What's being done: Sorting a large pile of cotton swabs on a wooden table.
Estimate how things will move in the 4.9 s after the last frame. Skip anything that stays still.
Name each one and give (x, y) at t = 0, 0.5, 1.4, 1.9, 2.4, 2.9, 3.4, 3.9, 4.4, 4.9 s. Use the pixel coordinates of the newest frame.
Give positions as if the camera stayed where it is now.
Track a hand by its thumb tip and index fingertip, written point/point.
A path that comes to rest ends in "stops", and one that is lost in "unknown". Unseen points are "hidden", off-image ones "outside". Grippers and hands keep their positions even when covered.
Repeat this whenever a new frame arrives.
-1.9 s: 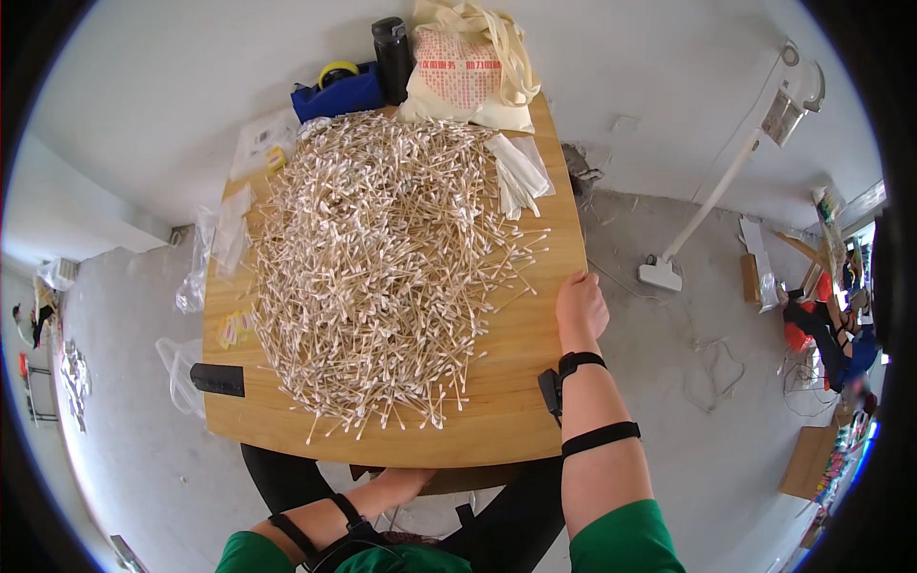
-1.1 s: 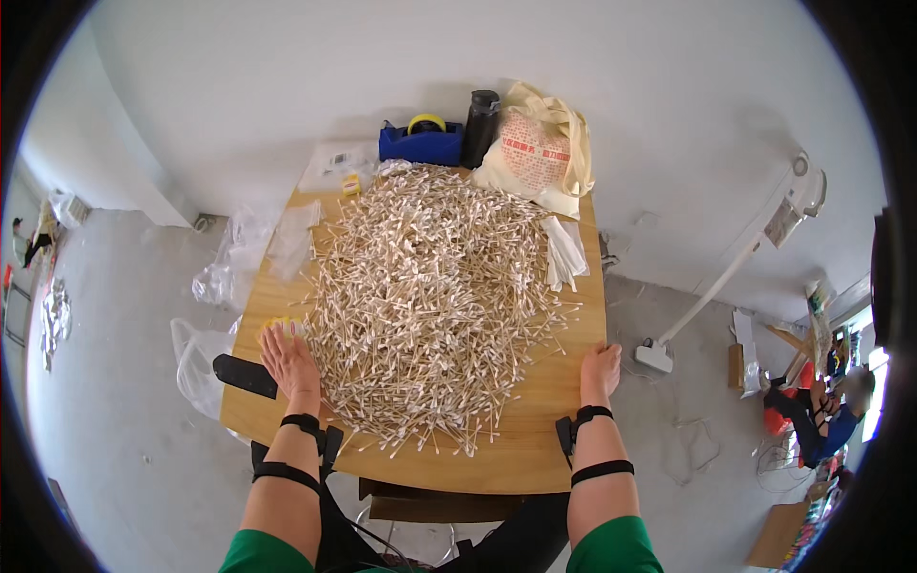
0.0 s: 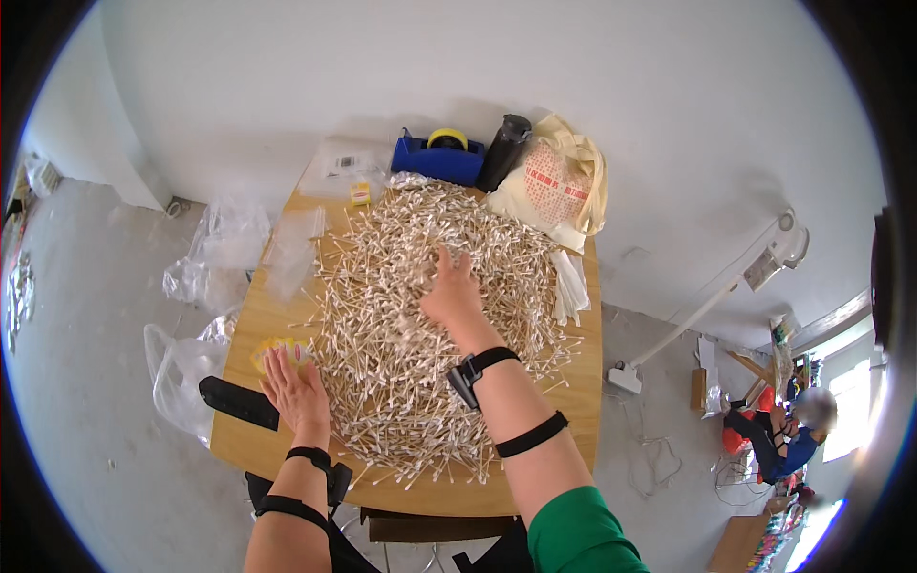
right hand: (430, 300)/(448, 248) (513, 263)/(524, 236) (534, 319)/(543, 315) (456, 350)/(454, 304) (506, 289)/(515, 265) (545, 279)/(554, 281) (501, 337)/(510, 327) (492, 320)/(502, 314) (412, 311)/(391, 284) (465, 274)/(458, 249)

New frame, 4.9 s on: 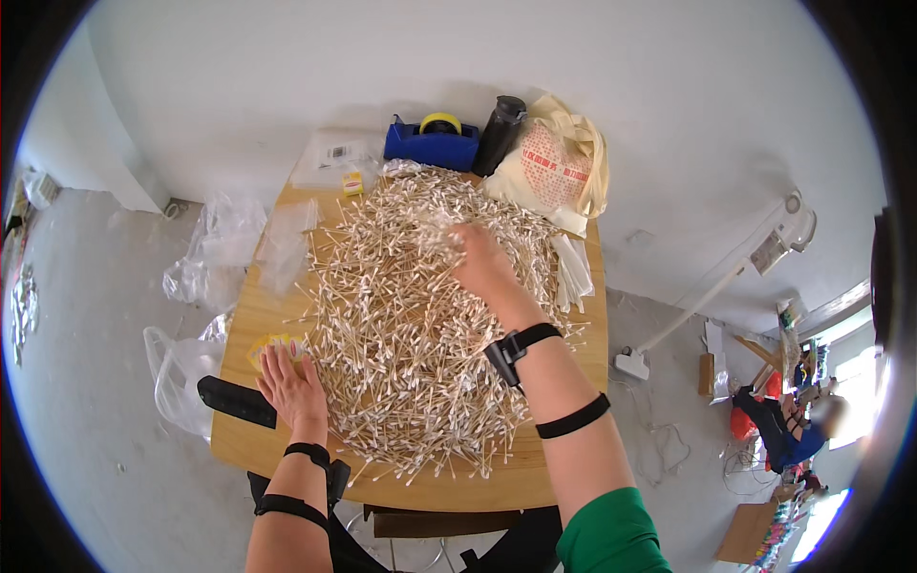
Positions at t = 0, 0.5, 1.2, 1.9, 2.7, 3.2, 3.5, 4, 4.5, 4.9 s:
right hand: (461, 262)/(453, 236) (526, 266)/(544, 236) (579, 379)/(598, 372) (561, 379)/(586, 370) unknown

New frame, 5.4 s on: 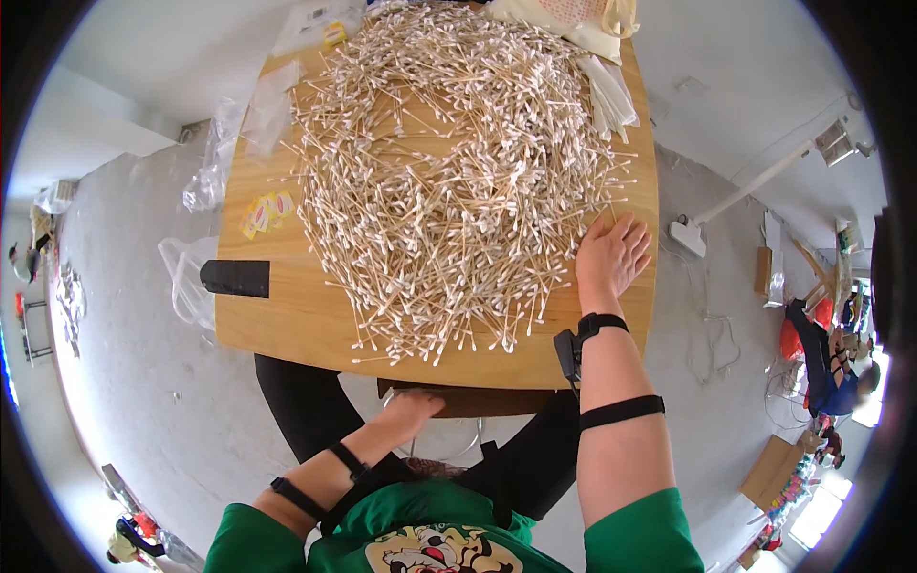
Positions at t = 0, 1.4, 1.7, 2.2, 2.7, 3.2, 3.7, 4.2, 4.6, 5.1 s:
single cotton swab: hidden hidden hidden (398, 121) (430, 224) (480, 382) (468, 477) (467, 479) (498, 450) (519, 396)
left hand: (427, 411)/(442, 406) (418, 167)/(418, 158) (414, 150)/(418, 146) (401, 114)/(403, 118) (459, 237)/(459, 227) (446, 381)/(450, 362) (445, 483)/(456, 460) (405, 450)/(423, 447) (431, 373)/(424, 372) (456, 394)/(455, 373)

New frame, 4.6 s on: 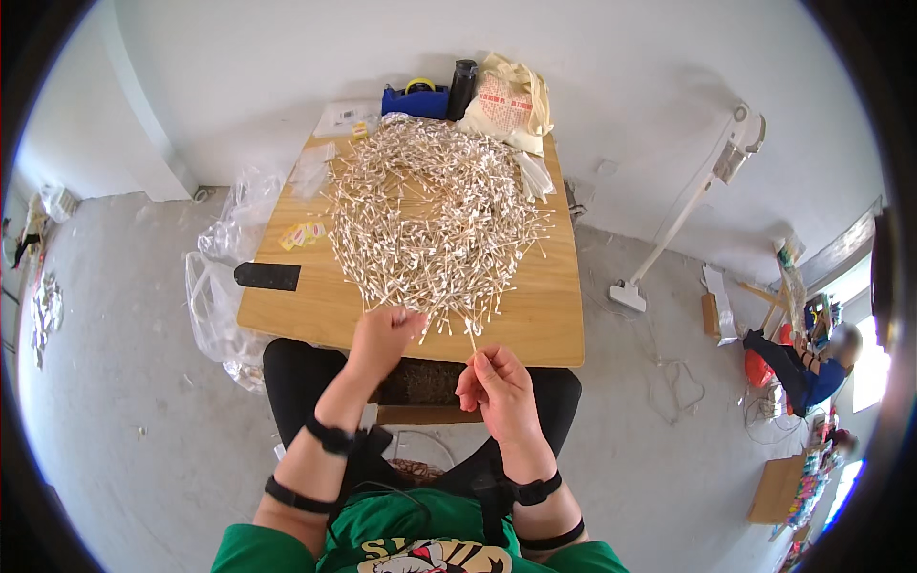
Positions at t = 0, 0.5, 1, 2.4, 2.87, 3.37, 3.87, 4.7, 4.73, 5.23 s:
single cotton swab: (473, 338) (485, 353) (430, 354) hidden hidden hidden hidden hidden hidden hidden
left hand: (421, 319)/(414, 328) (435, 384)/(433, 370) (437, 346)/(440, 360) (417, 341)/(420, 304) (412, 254)/(407, 237) (410, 216)/(375, 194) (418, 215)/(414, 196) (454, 248)/(462, 223) (448, 253)/(457, 229) (418, 271)/(404, 223)
right hand: (484, 354)/(471, 362) (495, 365)/(487, 372) (444, 369)/(440, 372) unknown

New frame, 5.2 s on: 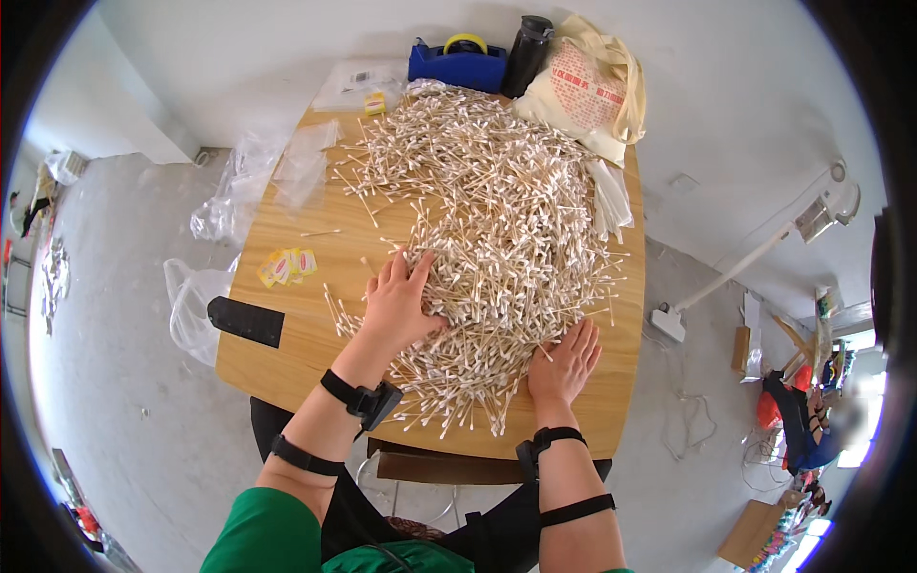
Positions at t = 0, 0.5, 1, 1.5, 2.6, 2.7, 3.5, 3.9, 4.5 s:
handful of cotton swabs: (423, 286) (420, 192) (382, 150) hidden hidden hidden hidden hidden hidden
left hand: (441, 323)/(428, 252) (410, 218)/(398, 181) (383, 174)/(372, 147) (357, 244)/(348, 203) (414, 269)/(409, 261) (414, 268)/(408, 261) (421, 344)/(419, 345) (445, 477)/(439, 472) (548, 566)/(505, 531)

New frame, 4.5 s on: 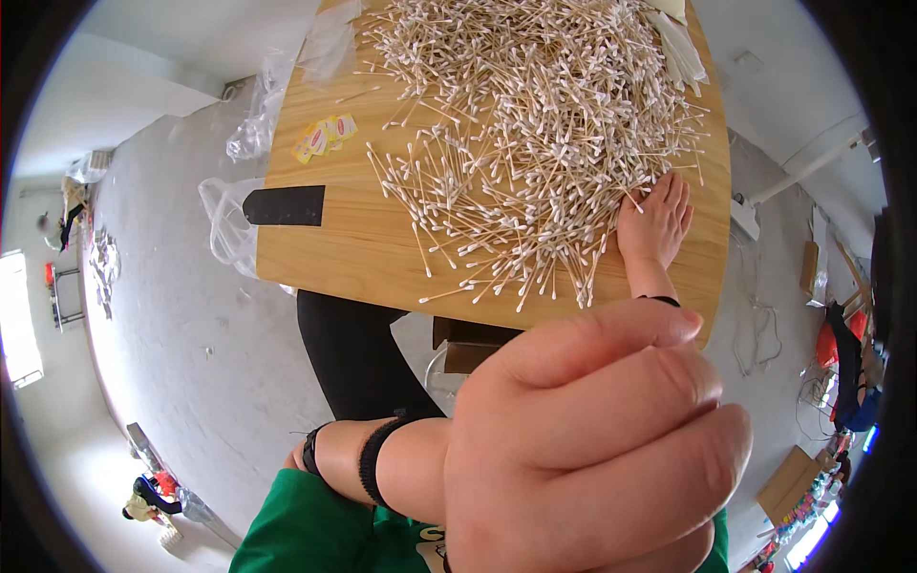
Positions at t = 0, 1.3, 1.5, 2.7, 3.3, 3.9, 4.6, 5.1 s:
pile of cotton swabs: (537, 122) (540, 105) (539, 103) (538, 107) (533, 107) (532, 101) (532, 106) (528, 96)
handful of cotton swabs: hidden hidden hidden hidden hidden hidden (535, 140) (551, 77)
left hand: (682, 493)/(630, 431) (499, 224)/(500, 168) (477, 168)/(487, 135) (518, 203)/(507, 170) (416, 214)/(394, 176) (560, 298)/(578, 251) (538, 176)/(561, 131) (514, 108)/(513, 83)

